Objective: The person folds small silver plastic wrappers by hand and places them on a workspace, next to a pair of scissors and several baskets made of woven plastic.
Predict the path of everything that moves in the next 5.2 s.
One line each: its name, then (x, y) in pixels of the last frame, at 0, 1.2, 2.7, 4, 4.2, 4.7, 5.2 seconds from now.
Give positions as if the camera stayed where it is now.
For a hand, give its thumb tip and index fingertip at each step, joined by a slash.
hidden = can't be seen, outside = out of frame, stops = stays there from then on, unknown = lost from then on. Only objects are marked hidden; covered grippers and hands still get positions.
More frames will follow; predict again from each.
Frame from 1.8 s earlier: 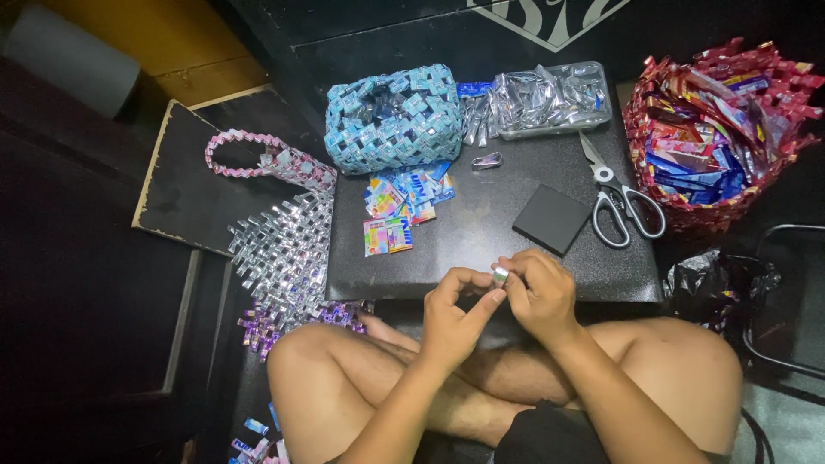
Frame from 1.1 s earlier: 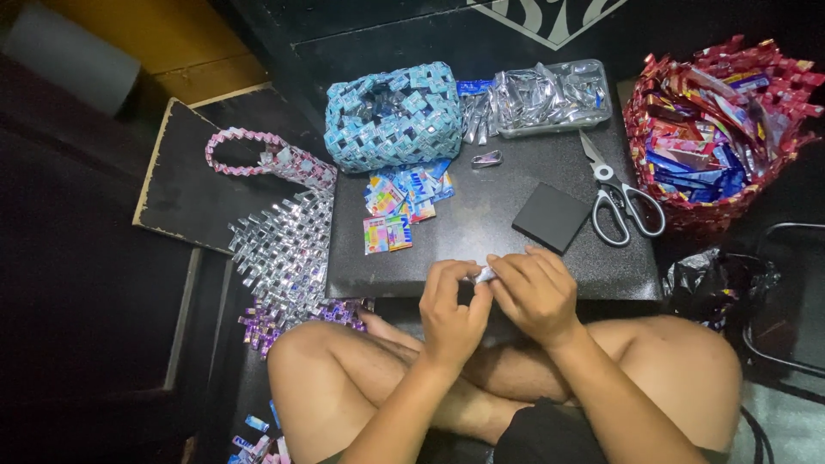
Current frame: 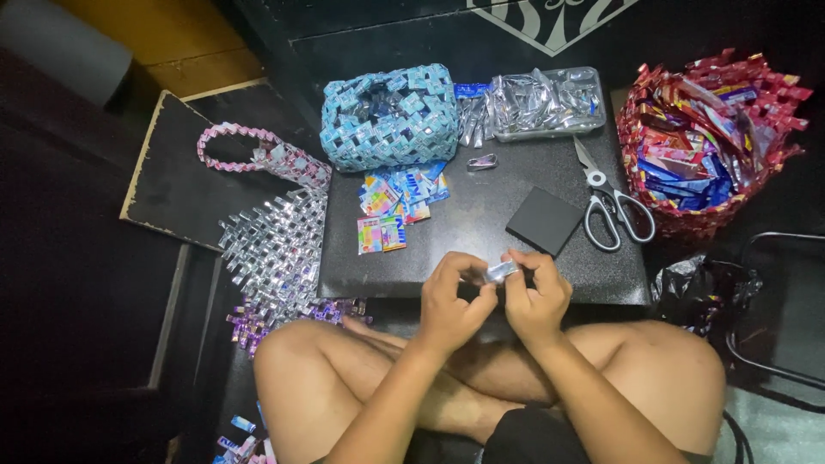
folded silver wrapper: (500, 271) (481, 244) (473, 237) (470, 236) (471, 237) (471, 242) hidden
flat black square box: (544, 220) (544, 220) (544, 220) (518, 207) (523, 204) (520, 204) (548, 189)
left hand: (489, 283)/(483, 268) (469, 255)/(464, 255) (472, 260)/(471, 258) (465, 260)/(468, 257) (464, 265)/(458, 254) (480, 256)/(473, 217) (462, 242)/(474, 229)
right hand: (510, 259)/(509, 257) (494, 245)/(495, 234) (499, 245)/(499, 237) (503, 212)/(517, 191) (508, 213)/(524, 192) (503, 217)/(523, 192) (477, 237)/(486, 222)

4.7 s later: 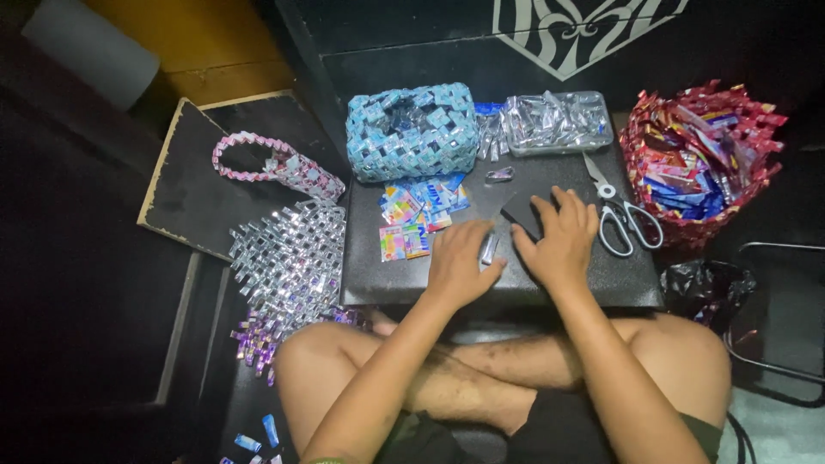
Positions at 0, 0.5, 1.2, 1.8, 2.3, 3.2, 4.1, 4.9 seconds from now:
folded silver wrapper: (490, 249) hidden hidden hidden (491, 159) stops
flat black square box: (535, 213) (561, 198) hidden hidden (557, 213) (560, 201) stops
colorful mint candy wrapper: (415, 241) (415, 241) (415, 241) (415, 241) (414, 236) (474, 255) (485, 270) (491, 262)
left hand: (499, 262)/(492, 225) (483, 249)/(496, 236) (485, 246)/(486, 223) (444, 243)/(443, 231) (419, 244)/(415, 235) (476, 259)/(474, 238) (474, 277)/(470, 267) (482, 266)/(476, 258)
right hand: (515, 226)/(534, 202) (495, 244)/(501, 230) (508, 170)/(510, 167) (504, 172)/(501, 156) (546, 226)/(559, 210) (477, 269)/(483, 275) (499, 263)/(499, 276) (503, 268)/(503, 266)

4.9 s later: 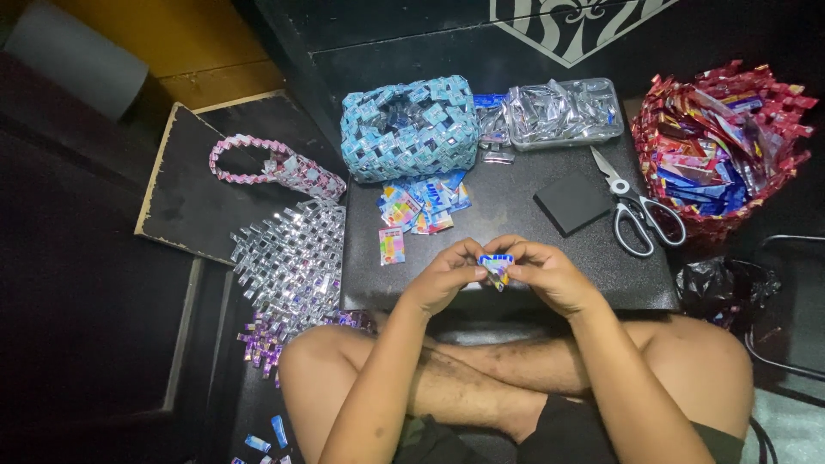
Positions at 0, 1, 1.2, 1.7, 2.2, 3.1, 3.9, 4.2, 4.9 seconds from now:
colorful mint candy wrapper: (496, 268) (491, 253) stops
left hand: (487, 273)/(481, 264) (488, 255)/(482, 250) (475, 252)/(473, 248) (490, 265)/(481, 244) (493, 266)/(480, 253) (485, 253)/(489, 246) (470, 259)/(470, 253) (488, 268)/(482, 253) (479, 253)/(475, 255)
right hand: (508, 274)/(509, 272) (502, 264)/(507, 264) (491, 260)/(499, 266) (503, 254)/(506, 261) (503, 257)/(499, 262) (495, 254)/(506, 245) (512, 258)/(513, 261) (511, 256)/(505, 246) (496, 254)/(500, 255)

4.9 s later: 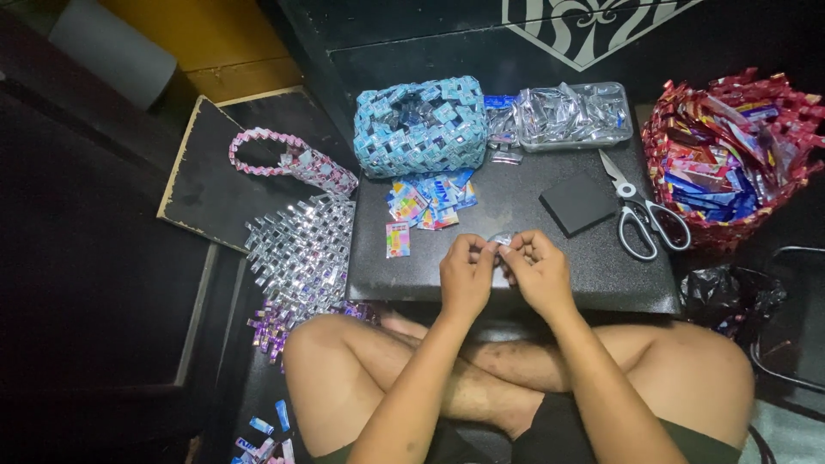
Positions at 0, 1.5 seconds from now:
right hand: (506, 250)/(510, 251) (498, 260)/(498, 268)

